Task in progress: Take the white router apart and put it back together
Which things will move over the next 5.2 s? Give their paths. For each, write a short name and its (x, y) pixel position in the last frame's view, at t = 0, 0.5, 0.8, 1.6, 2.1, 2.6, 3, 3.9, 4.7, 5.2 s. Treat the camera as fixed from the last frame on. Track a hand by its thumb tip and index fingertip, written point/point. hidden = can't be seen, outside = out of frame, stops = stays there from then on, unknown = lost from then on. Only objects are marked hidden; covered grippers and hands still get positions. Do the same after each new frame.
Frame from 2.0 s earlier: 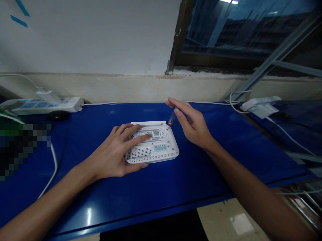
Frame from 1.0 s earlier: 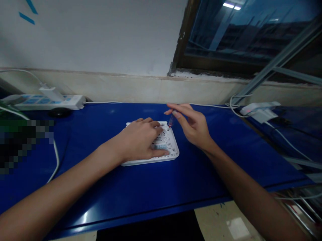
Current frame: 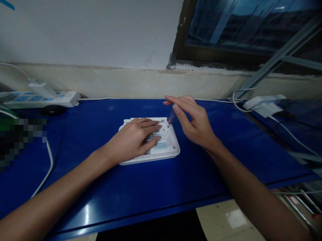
right hand: (174, 110)/(163, 100) (175, 109)/(164, 99) (171, 111)/(167, 104) (170, 111)/(167, 106) (169, 113)/(163, 103) (166, 116)/(163, 106) (166, 116)/(163, 106) (170, 117)/(164, 103) (172, 115)/(166, 99) (172, 115)/(162, 103)

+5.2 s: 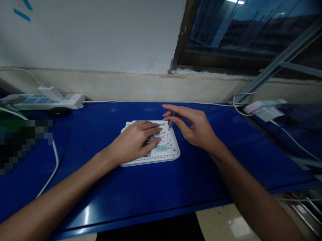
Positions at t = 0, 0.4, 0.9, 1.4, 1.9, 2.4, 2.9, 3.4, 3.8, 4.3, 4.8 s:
small screwdriver with clear and red handle: (171, 123) (171, 123) (174, 122) (172, 121) (172, 122) (170, 127) (169, 127) (168, 129) hidden hidden hidden
left hand: (160, 141)/(165, 130) (160, 141)/(165, 130) (160, 140)/(166, 130) (160, 141)/(165, 131) (158, 137)/(162, 129) (154, 134)/(156, 127) stops
right hand: (172, 119)/(162, 107) (173, 119)/(164, 105) (167, 119)/(168, 108) (170, 122)/(164, 112) (169, 124)/(165, 116) (180, 122)/(177, 129) (173, 127)/(171, 129) (171, 126)/(172, 126) (174, 127)/(173, 130) (173, 127)/(176, 129) (171, 127)/(172, 129)

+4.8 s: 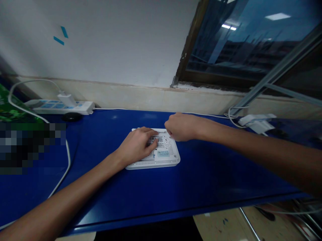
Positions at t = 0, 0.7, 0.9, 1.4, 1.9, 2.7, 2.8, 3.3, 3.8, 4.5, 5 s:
white router: (153, 149) (154, 148) (153, 148) (155, 149) (190, 131) (162, 138) (161, 136) (161, 130) stops
small screwdriver with clear and red handle: hidden (174, 130) (177, 124) (182, 127) (182, 124) (181, 119) (179, 118) (184, 124) (184, 126) hidden hidden
left hand: (157, 140)/(159, 135) (158, 140)/(159, 134) (161, 142)/(160, 134) (166, 171)/(173, 135) (192, 148)/(198, 101) (147, 155)/(152, 123) (148, 154)/(149, 125) (149, 145)/(150, 122) (147, 138)/(150, 121) (145, 133)/(140, 139) (144, 134)/(140, 140)
right hand: (173, 135)/(173, 136) (176, 130)/(176, 131) (177, 127)/(177, 129) (175, 124)/(178, 124) unknown

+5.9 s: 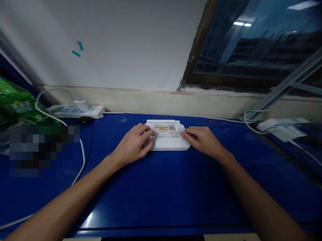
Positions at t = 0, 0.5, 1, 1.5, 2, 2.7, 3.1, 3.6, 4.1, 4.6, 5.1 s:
white router: (166, 135) (166, 135) (169, 135) (168, 136) (178, 126) (165, 138) (165, 143) stops
small screwdriver with clear and red handle: hidden hidden (199, 141) (199, 141) (199, 141) (199, 141) (199, 141) (199, 141) (199, 141) (193, 136) (191, 129)
left hand: (154, 139)/(155, 136) (155, 140)/(157, 136) (169, 141)/(173, 131) (180, 152)/(185, 124) (182, 142)/(175, 99) (151, 152)/(157, 125) (148, 158)/(157, 127) (151, 160)/(158, 128) (156, 161)/(163, 134) stops
right hand: (182, 134)/(181, 137) (185, 135)/(183, 135) (189, 126)/(185, 127) (200, 122)/(198, 122) (204, 119)/(201, 118) (191, 128)/(191, 129) (188, 130)/(184, 131) (189, 124)/(186, 125) (188, 125)/(185, 126) (190, 135)/(193, 132) (188, 131)/(187, 127)

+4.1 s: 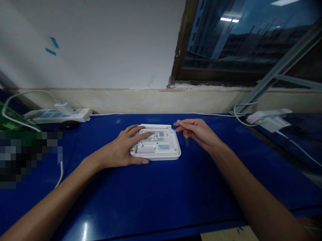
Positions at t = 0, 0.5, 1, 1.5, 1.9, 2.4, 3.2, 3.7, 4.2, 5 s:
small screwdriver with clear and red handle: (187, 141) (184, 134) (182, 127) (183, 126) (188, 130) (177, 121) (174, 125) (175, 126) (176, 127) (171, 129)
left hand: (146, 162)/(152, 133) (146, 162)/(153, 133) (146, 164)/(152, 131) (146, 165)/(152, 131) (146, 165)/(152, 132) (146, 165)/(153, 132) (145, 173)/(156, 136) stops
right hand: (176, 123)/(175, 124) (181, 133)/(184, 129) (179, 129)/(177, 125) (181, 128)/(178, 127) (183, 132)/(180, 132) (177, 124)/(182, 110) (172, 128)/(171, 118) (171, 129)/(171, 116) (173, 130)/(171, 120) (163, 121)/(158, 117)

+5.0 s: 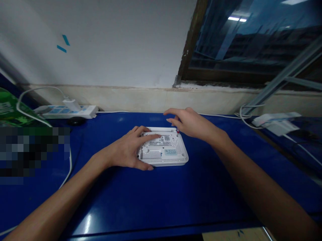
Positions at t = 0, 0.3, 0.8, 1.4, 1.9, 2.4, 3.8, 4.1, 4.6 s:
right hand: (170, 120)/(164, 116) (177, 123)/(163, 108) (177, 122)/(173, 119) (179, 131)/(174, 127) (178, 128)/(171, 123) (178, 129)/(169, 123) (175, 125)/(177, 125) (176, 127)/(176, 123) (174, 128)/(177, 126)

